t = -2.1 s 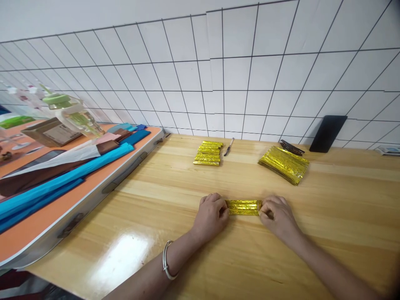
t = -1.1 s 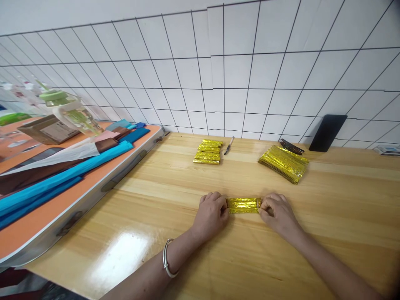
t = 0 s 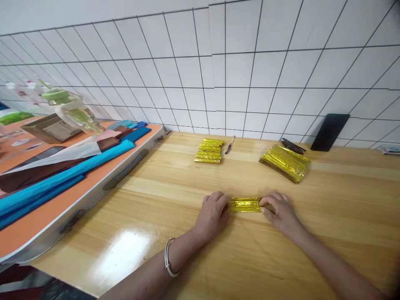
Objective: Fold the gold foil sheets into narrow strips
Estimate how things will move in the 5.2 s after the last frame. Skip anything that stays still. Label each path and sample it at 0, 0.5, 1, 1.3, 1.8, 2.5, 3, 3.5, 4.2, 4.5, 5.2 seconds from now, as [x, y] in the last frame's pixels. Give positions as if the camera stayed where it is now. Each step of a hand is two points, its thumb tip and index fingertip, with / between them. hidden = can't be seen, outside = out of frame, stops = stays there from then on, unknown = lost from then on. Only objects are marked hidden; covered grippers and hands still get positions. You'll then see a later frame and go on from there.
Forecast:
left hand: [225, 208]/[229, 209] [238, 220]/[246, 215] [244, 230]/[249, 214] [244, 229]/[250, 221] [260, 244]/[253, 220] [247, 239]/[246, 222] [245, 239]/[244, 226] [234, 238]/[244, 221] [241, 237]/[247, 217] [246, 235]/[241, 227] [234, 230]/[239, 219]
right hand: [264, 208]/[262, 207] [264, 209]/[262, 206] [265, 209]/[262, 206] [268, 209]/[263, 206] [269, 210]/[264, 208] [264, 227]/[254, 212] [264, 226]/[251, 213] [276, 224]/[258, 213] [274, 222]/[260, 214] [258, 222]/[247, 211] [269, 225]/[254, 213]

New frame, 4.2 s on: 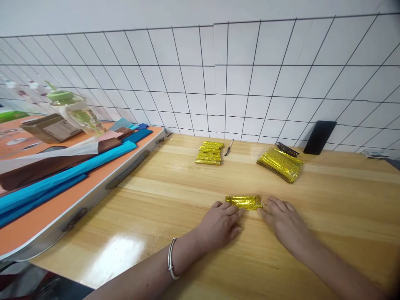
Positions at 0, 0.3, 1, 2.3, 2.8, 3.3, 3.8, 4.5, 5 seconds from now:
folded gold foil sheet: [244, 202] [243, 201] [242, 202] [243, 202] [243, 202] [244, 198] [241, 193] [242, 196] [239, 193]
left hand: [241, 230]/[247, 212] [246, 228]/[240, 222] [235, 224]/[239, 214] [234, 230]/[238, 213] [229, 232]/[233, 208] [239, 193]/[239, 179] [241, 189]/[248, 180] [247, 190]/[256, 180] [226, 188]/[231, 179]
right hand: [271, 217]/[258, 210] [256, 218]/[246, 208] [266, 220]/[252, 209] [272, 222]/[256, 211] [278, 226]/[257, 213] [241, 239]/[231, 224] [212, 236]/[213, 217] [258, 189]/[251, 183] [257, 189]/[251, 184]

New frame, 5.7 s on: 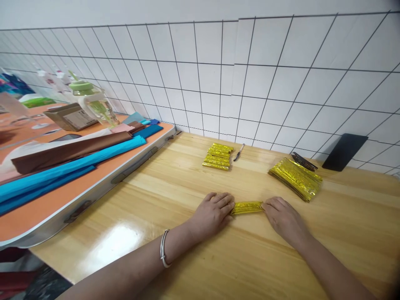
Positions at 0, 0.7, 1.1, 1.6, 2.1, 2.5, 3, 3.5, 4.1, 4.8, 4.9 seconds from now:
left hand: [233, 218]/[238, 206] [231, 217]/[238, 213] [228, 219]/[233, 218] [231, 217]/[234, 215] [230, 214]/[232, 215] [228, 210]/[229, 215] [227, 211]/[228, 214] [228, 211]/[228, 214] [231, 211]/[237, 205] stops
right hand: [268, 211]/[261, 208] [265, 214]/[259, 210] [265, 214]/[260, 209] [264, 213]/[261, 210] [263, 210]/[262, 214] [263, 210]/[264, 214] [263, 209]/[267, 215] [263, 209]/[267, 215] [264, 212]/[269, 216] [264, 211]/[259, 207] [264, 210]/[260, 209]

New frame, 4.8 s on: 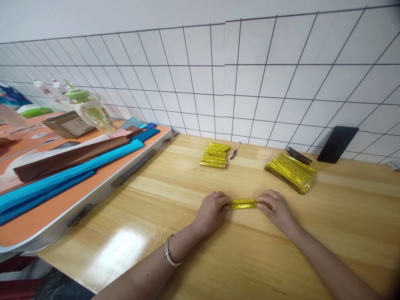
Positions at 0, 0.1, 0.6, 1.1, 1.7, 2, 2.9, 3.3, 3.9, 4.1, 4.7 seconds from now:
left hand: [229, 206]/[234, 202] [229, 206]/[234, 203] [225, 205]/[236, 201] [228, 209]/[236, 205] [227, 203]/[230, 205] [228, 208]/[230, 209] [235, 231]/[238, 209] [245, 252]/[242, 209] [241, 250]/[241, 210] [236, 249]/[240, 211] unknown
right hand: [260, 204]/[256, 201] [260, 204]/[256, 203] [259, 203]/[257, 203] [260, 204]/[257, 204] [260, 204]/[256, 203] [260, 204]/[256, 203] [260, 214]/[245, 205] [255, 218]/[246, 205] [263, 217]/[249, 205] [270, 216]/[254, 205] [267, 211]/[262, 204]

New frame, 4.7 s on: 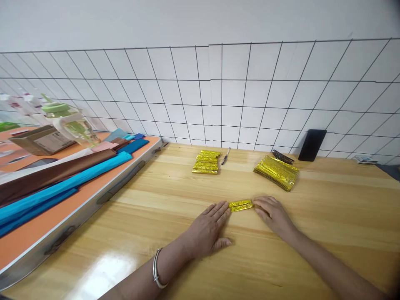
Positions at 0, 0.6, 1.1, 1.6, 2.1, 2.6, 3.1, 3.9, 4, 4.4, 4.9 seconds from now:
right hand: [259, 209]/[253, 203] [253, 204]/[253, 207] [253, 205]/[255, 205] [253, 205]/[253, 199] [247, 204]/[250, 193] [248, 207]/[245, 201] [249, 206]/[246, 204] [251, 207]/[248, 204] [251, 207]/[248, 204] [253, 205]/[249, 204] [255, 213]/[245, 208]

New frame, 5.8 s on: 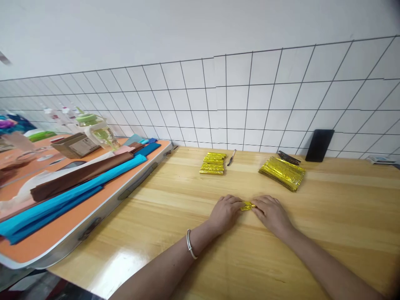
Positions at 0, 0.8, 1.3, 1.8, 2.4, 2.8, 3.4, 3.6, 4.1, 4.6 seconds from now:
folded gold foil sheet: [247, 206] [250, 203] [253, 211] [253, 212] [256, 209] [258, 210] [260, 210] [260, 210] [262, 210] [267, 207]
left hand: [242, 212]/[247, 206] [250, 212]/[247, 208] [254, 206]/[257, 213] [256, 205]/[257, 214] [261, 217]/[258, 217] [263, 216]/[260, 222] [263, 218]/[261, 227] [264, 218]/[261, 229] [265, 216]/[264, 227] [265, 220]/[263, 230]
right hand: [255, 208]/[250, 202] [258, 207]/[253, 196] [262, 200]/[258, 203] [261, 197]/[258, 203] [263, 195]/[261, 199] [260, 198]/[258, 206] [267, 192]/[257, 195] [268, 193]/[257, 195] [270, 191]/[258, 194] [279, 186]/[268, 187]

